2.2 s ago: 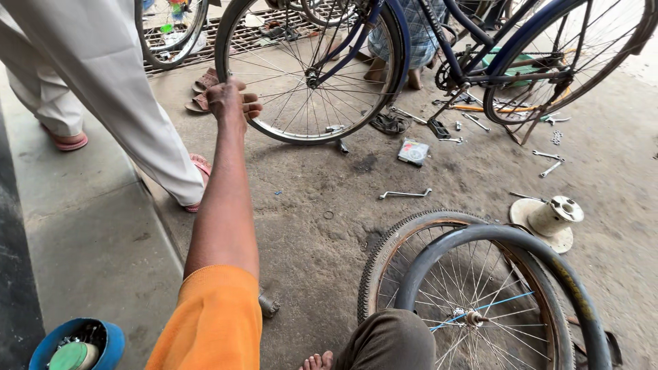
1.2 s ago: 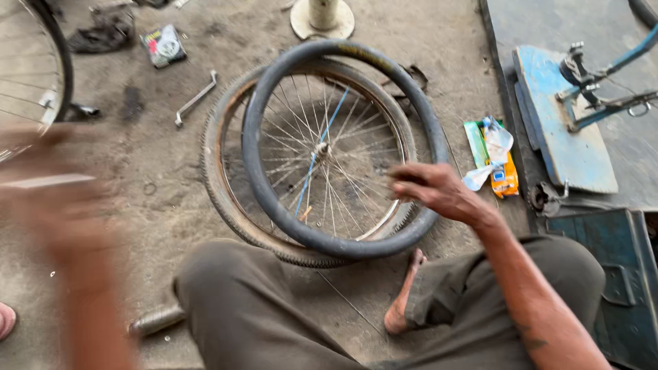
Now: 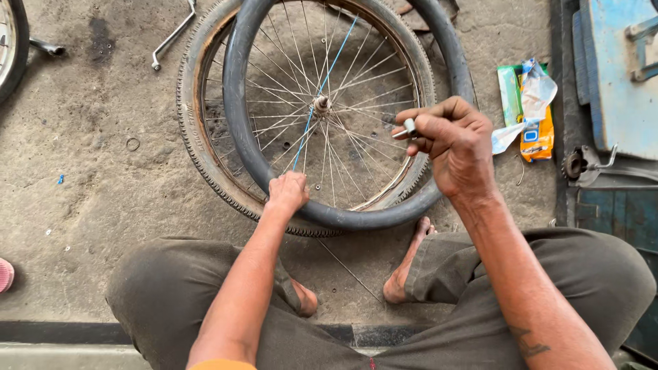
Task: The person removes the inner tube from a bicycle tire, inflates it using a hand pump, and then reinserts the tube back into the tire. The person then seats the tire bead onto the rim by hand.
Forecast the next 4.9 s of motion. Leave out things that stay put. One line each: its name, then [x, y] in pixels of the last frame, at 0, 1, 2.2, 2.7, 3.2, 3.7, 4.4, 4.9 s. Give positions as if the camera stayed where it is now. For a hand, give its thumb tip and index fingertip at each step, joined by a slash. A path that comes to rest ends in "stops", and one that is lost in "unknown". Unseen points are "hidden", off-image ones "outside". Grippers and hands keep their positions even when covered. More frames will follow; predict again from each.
dark grey rubber inner tube: [288, 197] [232, 303] [238, 277] [237, 275] [237, 275] [245, 276] [243, 283] [248, 282]
small metal valve tool: [408, 128] [359, 169] [294, 219] [296, 220] [290, 231] stops
left hand: [304, 189]/[301, 185] [254, 255]/[246, 254] [272, 254]/[269, 247] [273, 255]/[271, 239] [274, 256]/[271, 238] [277, 257]/[272, 247] [273, 257]/[271, 234] [279, 252]/[274, 237]
right hand: [425, 118]/[427, 118] [369, 163]/[358, 136] [301, 222]/[288, 201] [304, 224]/[290, 210] [295, 222]/[292, 219] [288, 223]/[299, 233] [290, 234]/[278, 219] [289, 236]/[285, 230]

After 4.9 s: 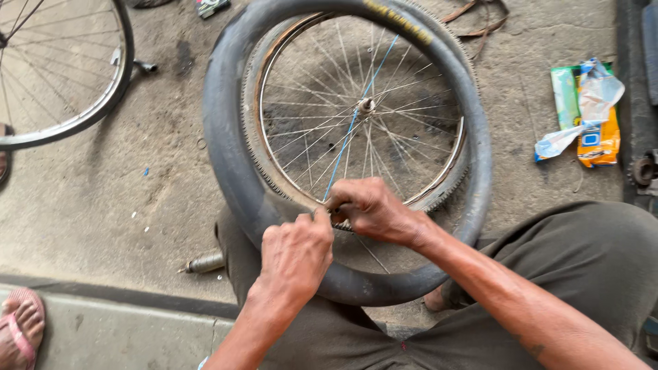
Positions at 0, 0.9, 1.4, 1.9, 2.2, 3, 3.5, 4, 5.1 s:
dark grey rubber inner tube: [296, 252] [322, 131] [296, 127] [285, 125] [281, 129] [279, 125] [276, 125] [274, 127] [265, 147]
small metal valve tool: [336, 211] [375, 113] [342, 103] [334, 101] [328, 95] [330, 94] [328, 99] [328, 103] [317, 115]
left hand: [324, 228]/[320, 215] [323, 112]/[349, 111] [267, 98]/[325, 96] [320, 112]/[317, 91] [323, 107]/[316, 94] [330, 110]/[320, 95] [323, 110]/[313, 99] [321, 112]/[310, 101] [267, 110]/[275, 120]
right hand: [333, 216]/[330, 209] [378, 121]/[373, 111] [353, 105]/[343, 93] [338, 104]/[333, 76] [331, 100]/[325, 71] [344, 80]/[340, 101] [340, 90]/[331, 98] [337, 84]/[340, 111] [325, 103]/[324, 112]

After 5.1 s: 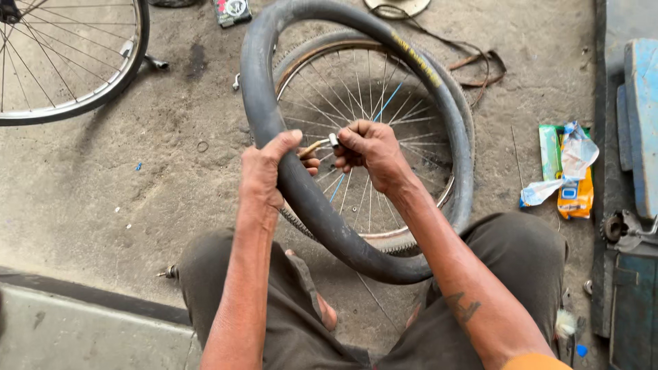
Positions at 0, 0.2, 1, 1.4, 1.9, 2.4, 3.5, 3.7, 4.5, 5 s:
dark grey rubber inner tube: [283, 164] [282, 162] [290, 157] [292, 157] [292, 157] [292, 155] [297, 153] [296, 153] [320, 247] [320, 247]
small metal valve tool: [334, 140] [339, 139] [351, 133] [353, 134] [355, 134] [354, 131] [360, 130] [367, 124] [372, 131] [374, 129]
left hand: [292, 131]/[294, 139] [291, 136]/[297, 136] [298, 134]/[304, 125] [301, 134]/[306, 124] [303, 135]/[308, 125] [303, 133]/[308, 125] [304, 129]/[309, 124] [306, 132]/[309, 133] [332, 122]/[356, 127] [350, 134]/[356, 135]
right hand: [343, 130]/[340, 138] [349, 130]/[344, 134] [361, 131]/[359, 115] [368, 127]/[365, 106] [370, 122]/[362, 126] [364, 130]/[366, 109] [369, 134]/[366, 118] [376, 129]/[374, 113] [382, 131]/[380, 117] [384, 126]/[380, 115]

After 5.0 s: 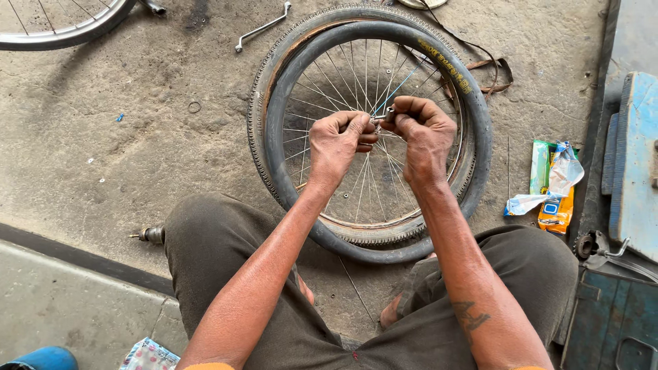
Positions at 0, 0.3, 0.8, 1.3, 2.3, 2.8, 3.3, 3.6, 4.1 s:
dark grey rubber inner tube: [308, 222] [308, 222] [308, 222] [308, 222] [308, 222] [292, 188] [278, 216] [302, 194] [316, 221]
left hand: [364, 117]/[369, 118] [349, 112]/[361, 118] [337, 80]/[348, 101] [123, 279]/[114, 295] [32, 152]/[58, 164] [283, 104]/[259, 103] unknown
right hand: [399, 114]/[397, 102] [402, 114]/[396, 102] [421, 102]/[412, 91] [383, 158]/[378, 151] [410, 216]/[405, 206] [459, 226]/[462, 232] [465, 210]/[480, 203] [512, 154]/[522, 151] [367, 224]/[356, 200]

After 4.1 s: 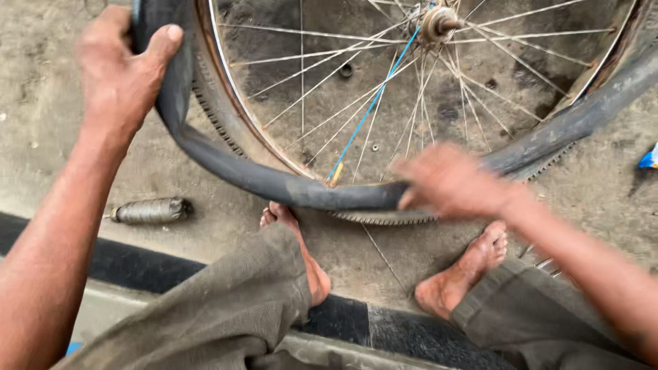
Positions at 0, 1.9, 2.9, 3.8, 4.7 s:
dark grey rubber inner tube: [329, 196] [398, 114] [385, 43] [410, 90] [400, 107]
right hand: [408, 205]/[392, 164] outside [634, 102]/[649, 90] [600, 85]/[613, 80] [627, 128]/[648, 119]

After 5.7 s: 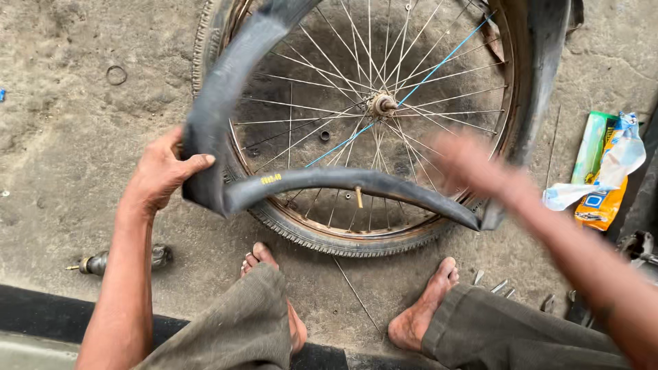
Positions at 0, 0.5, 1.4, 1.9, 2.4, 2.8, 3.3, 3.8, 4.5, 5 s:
dark grey rubber inner tube: [357, 181] [360, 251] [368, 227] [373, 227] [369, 216] [364, 227] [370, 232] [370, 230] [370, 240] [372, 245]
spoked bicycle wheel with tire: [381, 105] [387, 98] [387, 108] [382, 117] [385, 111] [387, 110] [389, 101] [389, 92] stops
left hand: [205, 156]/[199, 130] [170, 74]/[143, 47] [262, 153]/[264, 140] unknown
right hand: [437, 173]/[417, 155] [400, 236]/[401, 243] [412, 221]/[389, 207] [416, 219]/[391, 207] [411, 220]/[390, 198] [411, 238]/[392, 207] [400, 238]/[390, 215] [390, 278]/[385, 224] [400, 264]/[380, 234] [395, 264]/[388, 250]

